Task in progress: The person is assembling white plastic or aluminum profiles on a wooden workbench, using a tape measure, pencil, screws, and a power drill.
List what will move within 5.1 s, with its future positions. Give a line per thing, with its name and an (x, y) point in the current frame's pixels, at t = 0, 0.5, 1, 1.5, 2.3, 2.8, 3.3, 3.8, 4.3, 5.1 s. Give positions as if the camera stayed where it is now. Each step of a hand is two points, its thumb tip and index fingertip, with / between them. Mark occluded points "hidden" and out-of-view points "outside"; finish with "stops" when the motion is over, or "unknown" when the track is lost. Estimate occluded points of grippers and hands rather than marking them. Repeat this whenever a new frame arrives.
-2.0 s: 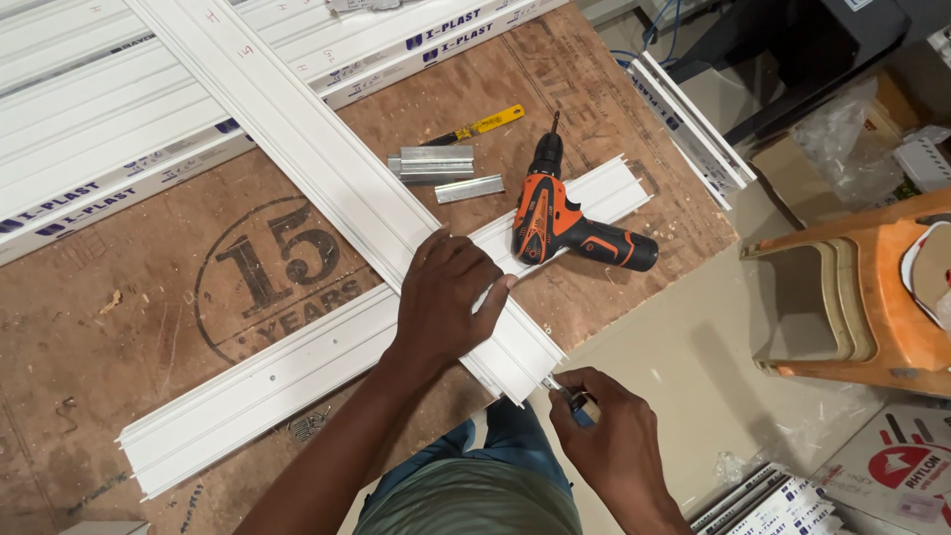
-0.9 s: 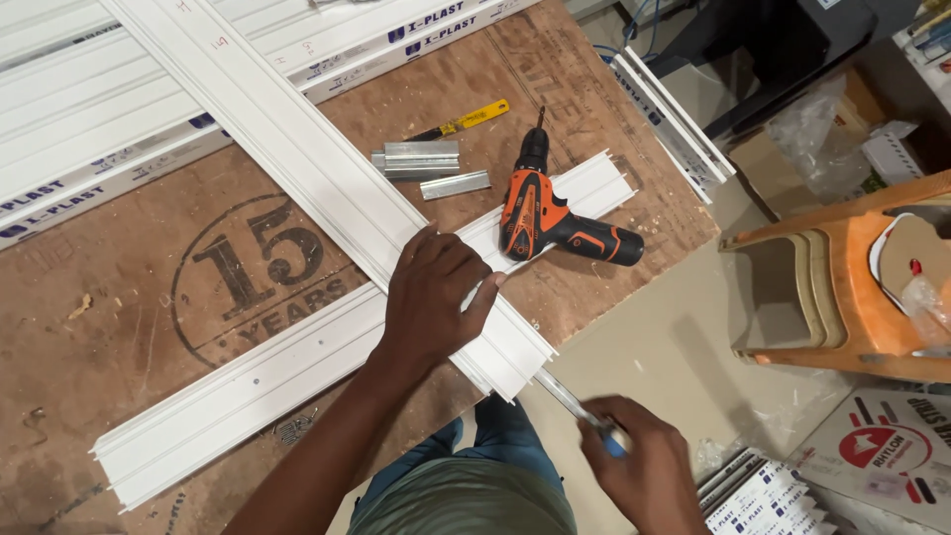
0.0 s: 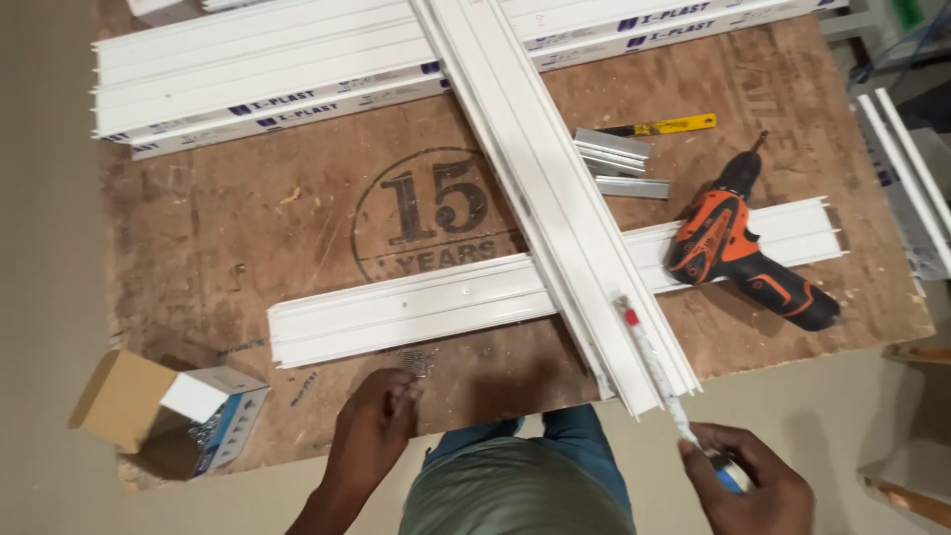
tape measure: (727, 473) (715, 448) (715, 440) (710, 443) (715, 441) (716, 444) (919, 349) (869, 316) (876, 205) (876, 205)
orange and black cordless drill: (728, 245) (728, 245) (728, 245) (728, 245) (728, 245) (728, 245) (728, 245) (728, 245) (722, 245) (766, 304)
red pencil: hidden hidden hidden hidden hidden hidden (856, 417) (807, 368) (800, 369) hidden
small screw: hidden hidden hidden (476, 357) (616, 264) (618, 268) (612, 271) (616, 274) (616, 279) (624, 273)
left hand: (415, 391)/(413, 380) (423, 391)/(413, 393) (420, 383)/(414, 385) (492, 354)/(497, 339) (612, 272)/(627, 223) (612, 275)/(629, 233) (607, 278)/(631, 235) (609, 282)/(634, 237) stops
right hand: (686, 446)/(698, 431) (679, 422)/(688, 406) (679, 418)/(690, 402) (677, 422)/(690, 407) (682, 435)/(698, 419) (683, 439)/(700, 424) (889, 324)/(942, 323) (849, 287)/(893, 282) (725, 300)/(749, 201) (742, 362)/(770, 323)

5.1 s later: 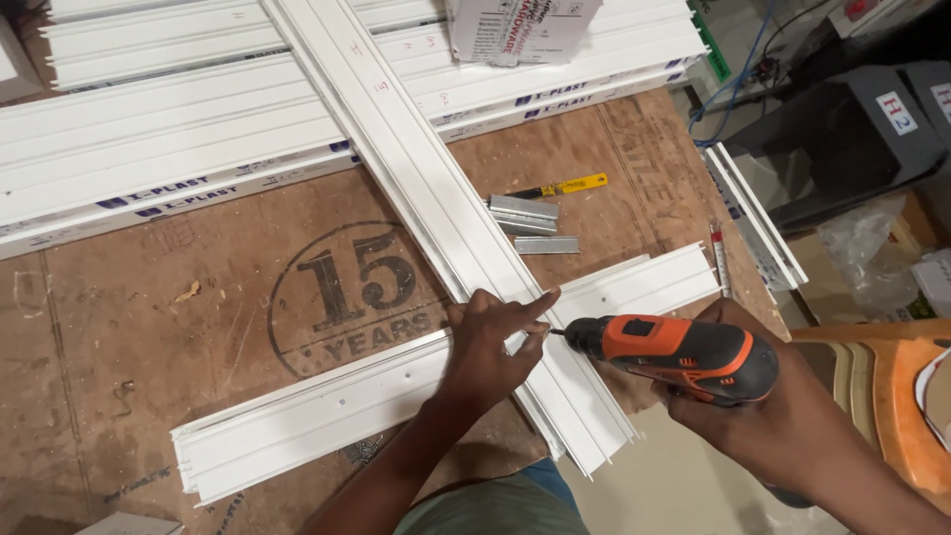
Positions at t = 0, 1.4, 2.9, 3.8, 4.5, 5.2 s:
orange and black cordless drill: (676, 354) (667, 309) (670, 317) (666, 317) (673, 327) (630, 317)
left hand: (540, 341)/(558, 294) (682, 307)/(717, 281) (673, 305)/(707, 280) (671, 302)/(703, 279) (677, 328)/(696, 284) (365, 496)/(366, 480)
right hand: (663, 404)/(678, 364) (642, 369)/(638, 331) (641, 368)/(639, 330) (642, 363)/(644, 335) (645, 371)/(643, 332) (634, 359)/(596, 323)

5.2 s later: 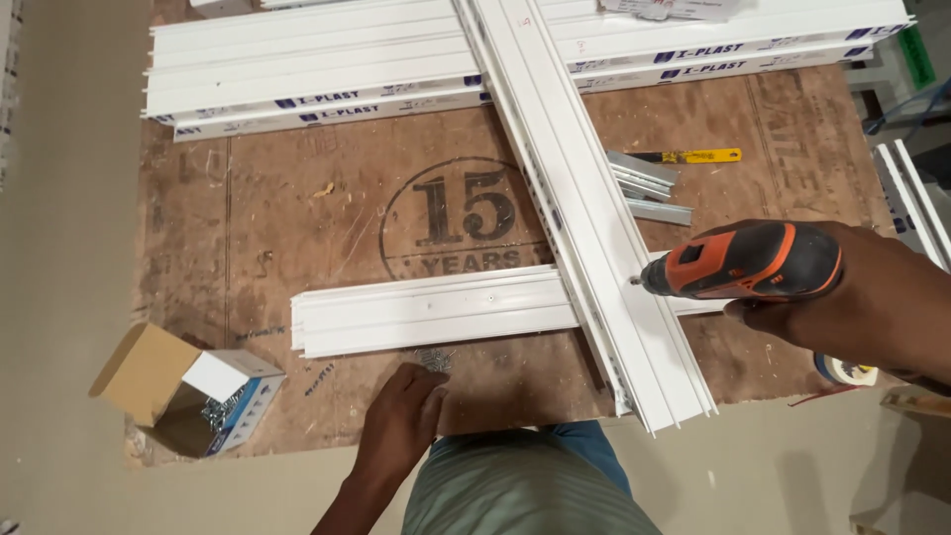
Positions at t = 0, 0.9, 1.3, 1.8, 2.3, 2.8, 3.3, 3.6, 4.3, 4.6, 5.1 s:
orange and black cordless drill: (743, 263) (752, 271) (771, 275) (788, 227) (762, 199) (751, 197) (740, 190) (735, 186) (757, 160) (746, 157) (737, 155)
left hand: (439, 391)/(441, 379) (460, 387)/(455, 382) (504, 338)/(513, 327) (630, 221)/(649, 189) (626, 220)/(640, 187) (622, 226)/(632, 191) (594, 227)/(634, 167) (591, 228)/(631, 166) (783, 120)/(814, 132) (772, 115)/(802, 130) (752, 114)/(788, 124)
right hand: (736, 318)/(700, 276) (734, 325)/(710, 274) (757, 321)/(729, 253) (753, 282)/(755, 232) (727, 254)/(732, 207) (717, 250)/(714, 211) (713, 242)/(716, 204) (706, 240)/(705, 203) (703, 229)/(715, 189) (702, 227)/(718, 183) (706, 230)/(723, 196)

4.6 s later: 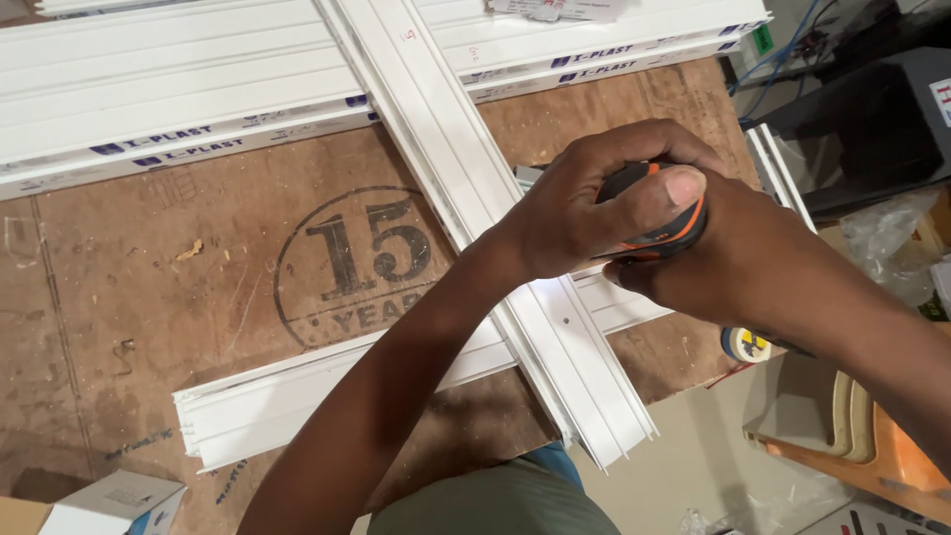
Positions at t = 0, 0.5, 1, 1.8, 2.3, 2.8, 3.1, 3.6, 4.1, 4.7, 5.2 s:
orange and black cordless drill: (654, 213) (645, 211) (637, 209) (629, 208) (629, 209) (625, 210) (624, 210) (623, 214) (613, 223) (652, 276) (648, 274)
left hand: (685, 191)/(705, 188) (668, 195)/(692, 183) (652, 197)/(679, 176) (638, 196)/(666, 168) (637, 197)/(666, 169) (633, 200)/(663, 168) (633, 201)/(661, 170) (636, 202)/(660, 169) (544, 256)/(536, 198) (424, 369)/(423, 352) (434, 367)/(436, 348)
right hand: (615, 280)/(624, 226) (620, 284)/(631, 240) (618, 281)/(628, 239) (616, 278)/(627, 237) (617, 283)/(626, 243) (619, 283)/(631, 244) (615, 278)/(626, 244) (612, 273)/(626, 241) (623, 284)/(603, 220) (657, 325)/(664, 238) (648, 330)/(669, 237)

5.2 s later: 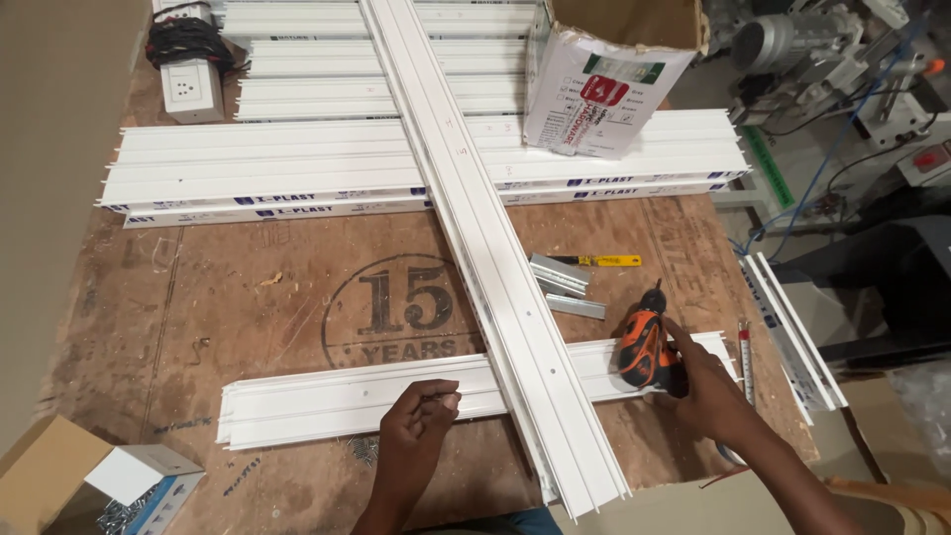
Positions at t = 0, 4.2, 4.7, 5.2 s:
long white plastic profile: (475, 223) hidden (512, 86) (493, 143)
orange and black cordless drill: (648, 349) (670, 329) stops
right hand: (651, 402)/(664, 318) (800, 480)/(873, 445) unknown

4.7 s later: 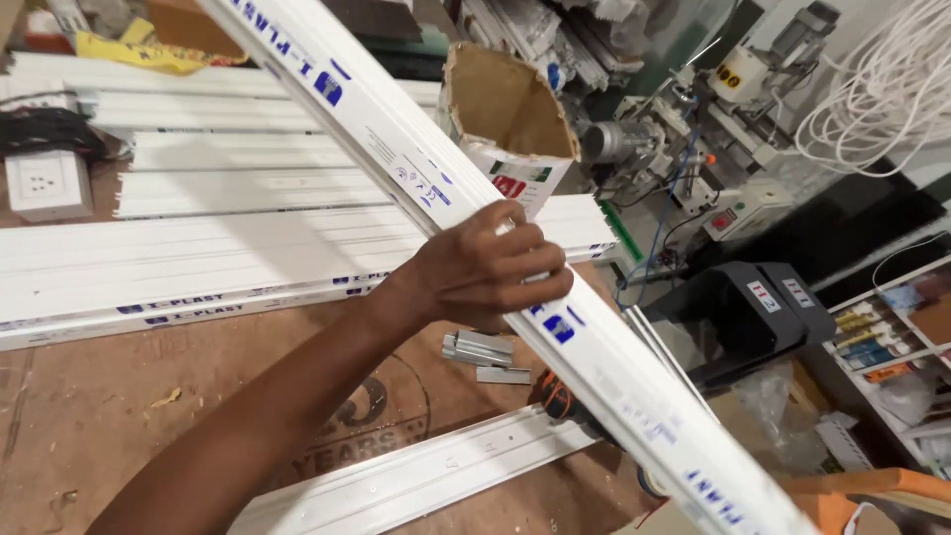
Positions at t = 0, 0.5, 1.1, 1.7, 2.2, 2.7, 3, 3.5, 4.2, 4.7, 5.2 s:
long white plastic profile: (498, 245) (439, 255) (393, 241) (429, 305) (429, 305) (429, 305) (429, 305) (433, 327) (423, 319) stops
short metal channel insert: (504, 376) (504, 376) (504, 376) (504, 376) (504, 376) (524, 392) (552, 406) outside outside outside hidden
left hand: (557, 299)/(556, 273) (428, 255)/(444, 232) (352, 235)/(376, 202) (364, 498)/(349, 463) outside outside outside/(409, 505) (522, 419)/(490, 361) (508, 420)/(491, 381) stops

